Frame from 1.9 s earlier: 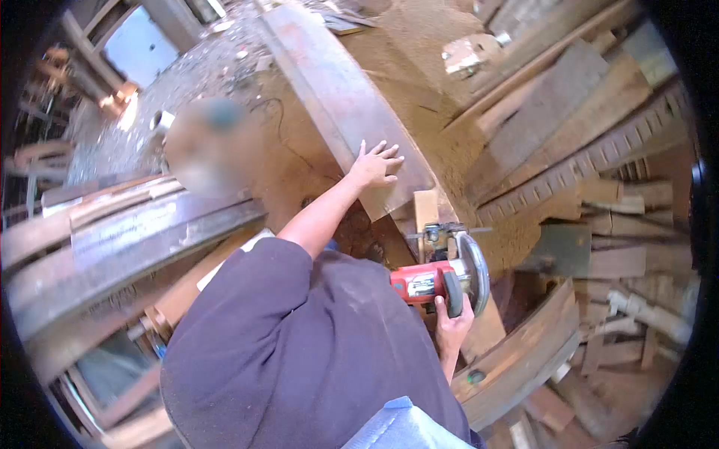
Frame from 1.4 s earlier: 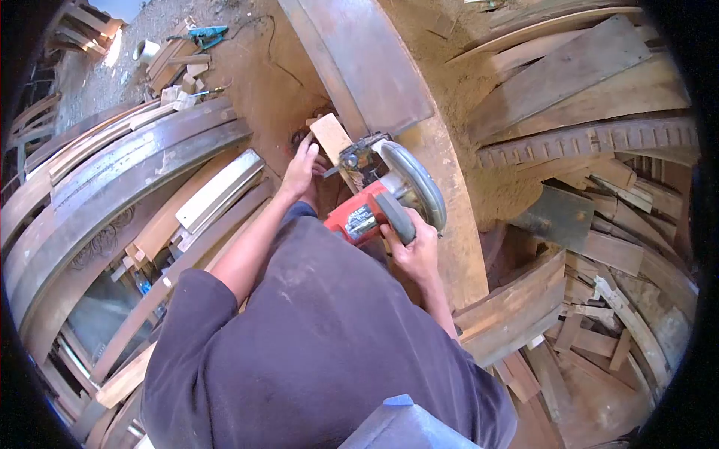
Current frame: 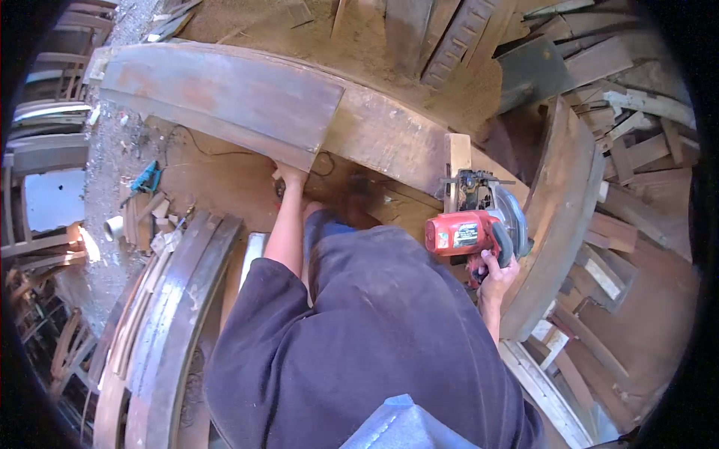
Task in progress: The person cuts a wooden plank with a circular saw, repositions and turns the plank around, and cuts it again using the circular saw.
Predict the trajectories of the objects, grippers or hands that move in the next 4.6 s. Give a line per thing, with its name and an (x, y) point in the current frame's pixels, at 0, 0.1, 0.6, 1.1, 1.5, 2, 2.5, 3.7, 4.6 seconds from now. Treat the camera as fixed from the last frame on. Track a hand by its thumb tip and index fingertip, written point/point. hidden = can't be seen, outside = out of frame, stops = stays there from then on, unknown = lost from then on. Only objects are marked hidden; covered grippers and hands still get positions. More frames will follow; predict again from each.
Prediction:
red circular saw: (476, 227) (475, 224) (433, 193) (399, 179) (397, 179) (406, 191) (343, 210) (315, 190) (274, 173)
wide wooden plank: (222, 101) (222, 97) (225, 99) (225, 100) (220, 100) (228, 102) (263, 86) stops
left hand: (306, 149)/(280, 140) (302, 142)/(280, 136) (272, 137)/(277, 132) (291, 138)/(282, 132) (337, 147)/(288, 136) (333, 153)/(283, 142) (284, 199)/(270, 187) (279, 182)/(250, 173) (247, 171)/(221, 163)
right hand: (485, 252)/(491, 238) (486, 249)/(494, 233) (448, 212)/(452, 198) (414, 200)/(415, 187) (412, 201)/(413, 185) (429, 217)/(430, 200) (352, 229)/(351, 212) (307, 214)/(313, 200) (264, 192)/(265, 181)

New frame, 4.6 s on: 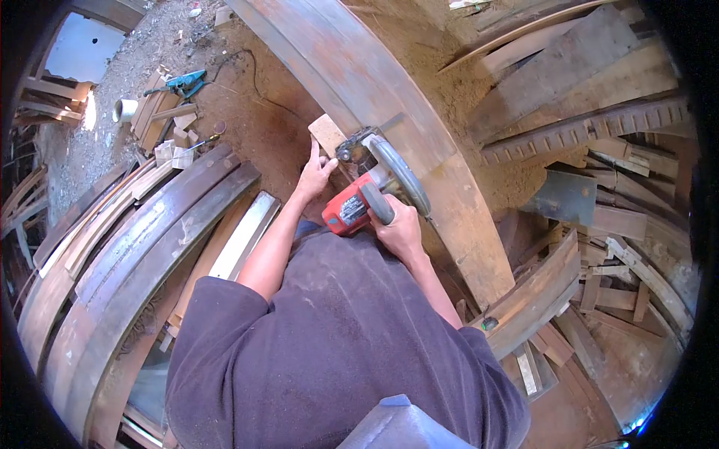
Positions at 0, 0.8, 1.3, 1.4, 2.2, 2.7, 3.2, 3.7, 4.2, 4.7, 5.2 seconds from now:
red circular saw: (371, 189) (345, 154) (332, 131) (329, 126) (297, 86) (276, 65) (254, 46) (236, 28) (220, 14) (205, 1) outside
left hand: (335, 162)/(309, 136) (313, 133)/(290, 111) (300, 111)/(278, 93) (299, 107)/(278, 90) (272, 75)/(253, 65) (256, 59)/(239, 50) (239, 45)/(224, 38) (223, 29)/(210, 25) (209, 16)/(211, 20) (196, 8)/(195, 11) outside
right hand: (371, 211)/(374, 200) (342, 172)/(345, 163) (323, 141)/(328, 132) (320, 133)/(326, 125) (280, 86)/(285, 80) (257, 60)/(263, 54) (233, 40)/(239, 35) (216, 22)/(219, 18) (202, 9)/(207, 5) outside outside

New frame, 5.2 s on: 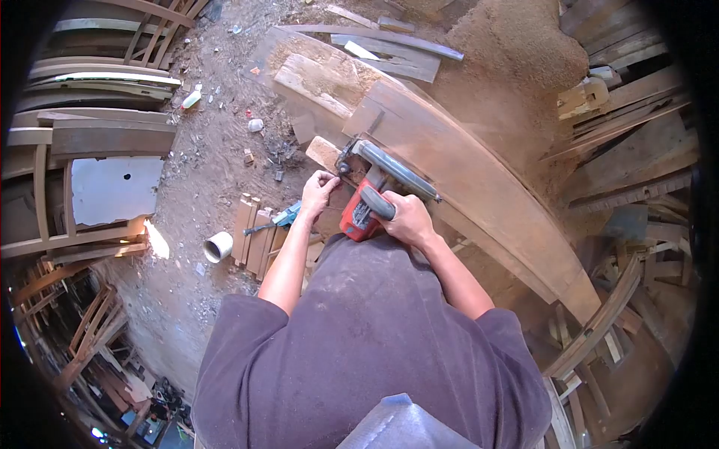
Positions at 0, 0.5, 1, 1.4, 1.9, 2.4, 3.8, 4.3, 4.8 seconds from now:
red circular saw: (373, 189) (353, 176) (339, 164) (320, 153) (212, 125) (494, 218) (443, 398) (482, 389) (506, 351)
wide wooden plank: (467, 177) (467, 177) (467, 177) (467, 177) (467, 177) (467, 177) (489, 177) (487, 172) (514, 196)
left hand: (338, 179)/(335, 178) (320, 167)/(318, 166) (309, 158)/(308, 158) (293, 147)/(292, 146) (155, 144)/(161, 134) (292, 194)/(287, 201) (501, 249)/(523, 244) (508, 254)/(522, 243) (554, 293)/(563, 278)
right hand: (376, 215)/(381, 205) (351, 199)/(361, 191) (336, 187)/(345, 179) (320, 175)/(322, 161) (223, 165)/(225, 137) (469, 232)/(485, 220) (439, 406)/(438, 409) (479, 393)/(476, 394) (502, 348)/(500, 349)

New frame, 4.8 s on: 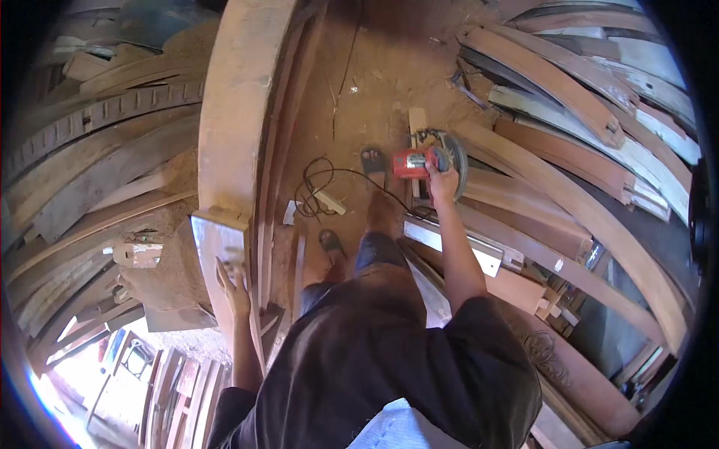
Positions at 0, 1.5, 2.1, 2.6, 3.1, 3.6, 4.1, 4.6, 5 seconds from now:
red circular saw: (429, 163) (408, 108) (408, 116) stops
wide wooden plank: (228, 281) (223, 282) (233, 294) (237, 284) (243, 305) (238, 315) (217, 192) (278, 53) (278, 48)
left hand: (239, 269)/(219, 258) (235, 242)/(221, 250) (234, 264)/(213, 259) (260, 354)/(269, 344) (253, 357)/(256, 342) (237, 366)/(239, 354) (159, 231)/(161, 229) (205, 123)/(210, 115) (246, 121)/(242, 111)
right hand: (430, 162)/(437, 155) (397, 134)/(404, 123) (262, 224)/(256, 212) (224, 257)/(229, 230) (239, 275)/(244, 269) (260, 216)/(269, 209) (456, 115)/(449, 116) (490, 133)/(481, 126) (506, 105)/(492, 111)

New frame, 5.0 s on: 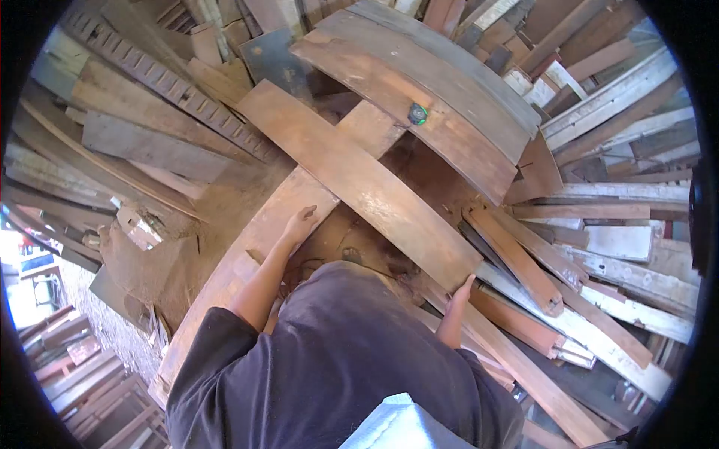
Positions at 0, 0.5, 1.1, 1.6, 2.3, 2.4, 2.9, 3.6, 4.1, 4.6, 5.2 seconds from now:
wide wooden plank: (357, 180) (342, 159) (342, 159) (350, 168) (391, 138) (391, 134) (366, 135) stops
green and black tape measure: (418, 113) (418, 113) (310, 169) (316, 194) (347, 140) (362, 135) (418, 117) stops
left hand: (318, 216)/(314, 206) (280, 246)/(277, 239) (259, 288)/(260, 282) (276, 276)/(276, 271) (270, 293)/(270, 294) (270, 294)/(270, 295) (277, 306)/(275, 304) (288, 368)/(291, 368) (302, 406)/(304, 403) (339, 389)/(344, 383) outside
right hand: (472, 275)/(462, 276) (421, 144)/(440, 133) (306, 176)/(307, 157) (322, 202)/(309, 195) (345, 155)/(336, 142) (358, 151)/(350, 136) (403, 134)/(410, 120) (267, 294)/(255, 284) (236, 324)/(222, 321) (236, 323)/(223, 308) (237, 340)/(229, 326)

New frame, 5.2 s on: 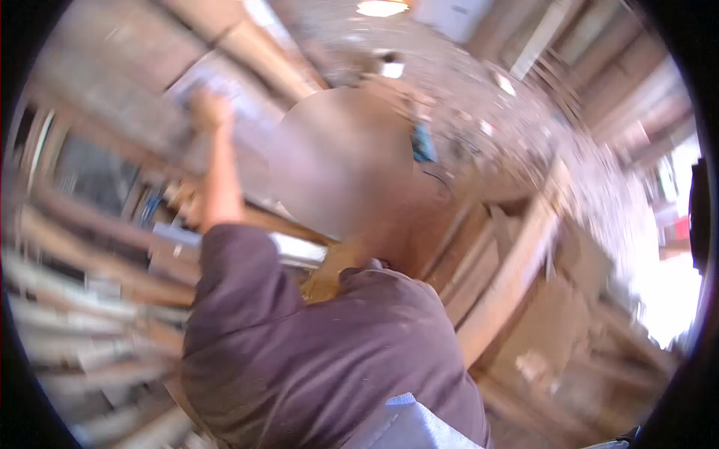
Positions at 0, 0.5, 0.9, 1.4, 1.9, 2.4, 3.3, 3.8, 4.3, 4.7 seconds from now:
left hand: (218, 92)/(202, 86) (399, 275)/(403, 271) (462, 299)/(465, 294) (428, 348)/(437, 341) (371, 310)/(369, 301) (367, 243)/(365, 236) (410, 162)/(400, 163) (443, 109)/(438, 114) (453, 30)/(449, 32) (452, 24)/(448, 26)
right hand: (442, 332)/(451, 330) (435, 367)/(444, 374) (392, 404)/(399, 418) (398, 417)/(408, 421) (424, 403)/(442, 404) (455, 333)/(470, 335) (495, 200)/(495, 203) (537, 81)/(535, 81) (543, 132)/(542, 138) (534, 94)/(533, 99)

